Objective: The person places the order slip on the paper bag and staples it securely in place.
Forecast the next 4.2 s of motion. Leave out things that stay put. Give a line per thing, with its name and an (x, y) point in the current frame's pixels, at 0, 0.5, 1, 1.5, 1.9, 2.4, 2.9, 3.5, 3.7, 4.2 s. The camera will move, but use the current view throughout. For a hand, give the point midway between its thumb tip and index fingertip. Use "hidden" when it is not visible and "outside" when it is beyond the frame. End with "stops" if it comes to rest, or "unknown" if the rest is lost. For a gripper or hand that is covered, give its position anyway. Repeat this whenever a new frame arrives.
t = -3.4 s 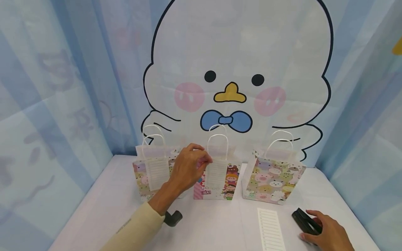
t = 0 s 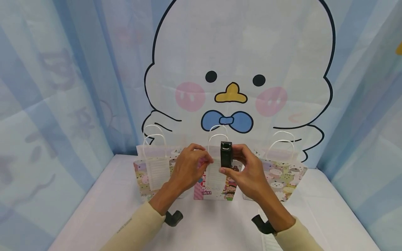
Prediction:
black stapler: (226, 155) (221, 152) (221, 153) (219, 154) (221, 153) (220, 153) (240, 145) (274, 163) (282, 171) (299, 193)
right hand: (225, 159) (221, 156) (219, 157) (218, 158) (219, 158) (220, 159) (237, 150) (273, 170) (280, 177) (296, 195)

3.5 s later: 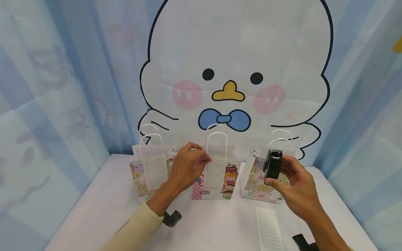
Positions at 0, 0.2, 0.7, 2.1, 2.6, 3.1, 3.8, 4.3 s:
black stapler: (273, 165) (281, 172) (298, 196) hidden hidden (319, 234) (320, 238) (320, 238)
left hand: (211, 159) (211, 159) (211, 159) (248, 163) (262, 161) (265, 159) stops
right hand: (270, 168) (278, 175) (293, 193) unknown

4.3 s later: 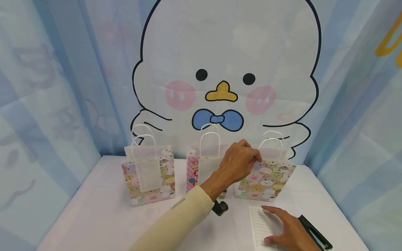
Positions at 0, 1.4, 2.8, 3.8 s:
white order slip: (261, 228) (264, 228) (264, 181) (262, 175)
right hand: (262, 219) (264, 220) (268, 179) (286, 191)

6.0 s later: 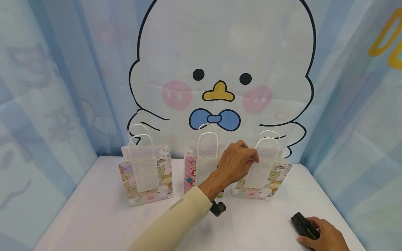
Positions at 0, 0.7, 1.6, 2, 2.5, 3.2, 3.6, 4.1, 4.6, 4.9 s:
black stapler: hidden (293, 197) (285, 166) (281, 156) (272, 153) (269, 154) (271, 153) (289, 152) (306, 179) (305, 195)

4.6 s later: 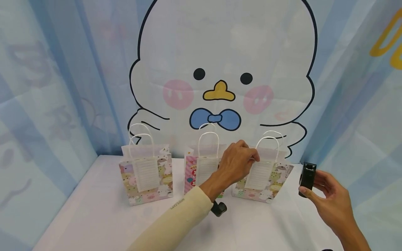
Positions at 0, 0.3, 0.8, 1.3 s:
black stapler: (307, 178) (306, 195) (303, 215) (300, 226)
right hand: (303, 178) (303, 194) (299, 216) (298, 229)

